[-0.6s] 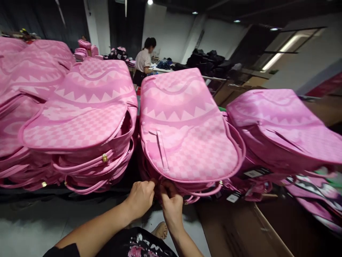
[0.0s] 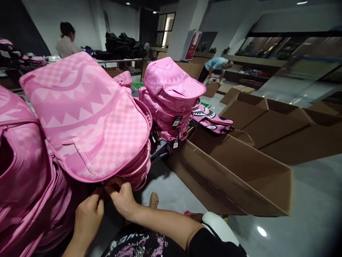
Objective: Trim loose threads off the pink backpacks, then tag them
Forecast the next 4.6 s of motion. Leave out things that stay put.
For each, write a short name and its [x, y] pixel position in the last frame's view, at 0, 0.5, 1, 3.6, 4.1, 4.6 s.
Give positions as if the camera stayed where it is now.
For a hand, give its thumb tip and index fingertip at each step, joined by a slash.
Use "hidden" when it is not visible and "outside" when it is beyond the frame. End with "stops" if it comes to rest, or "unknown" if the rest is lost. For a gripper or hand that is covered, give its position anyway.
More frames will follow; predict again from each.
bundle of black hang tags with red strings: [154, 136] [154, 136] [154, 136] [183, 131] [190, 148] [206, 144]
left hand: [99, 195]/[103, 191] [100, 195]/[99, 201] [101, 193]/[100, 192] unknown
right hand: [107, 188]/[103, 187] [110, 187]/[105, 186] [110, 188]/[105, 186] [186, 122]/[185, 121] [198, 141]/[196, 141] [211, 139]/[208, 140]

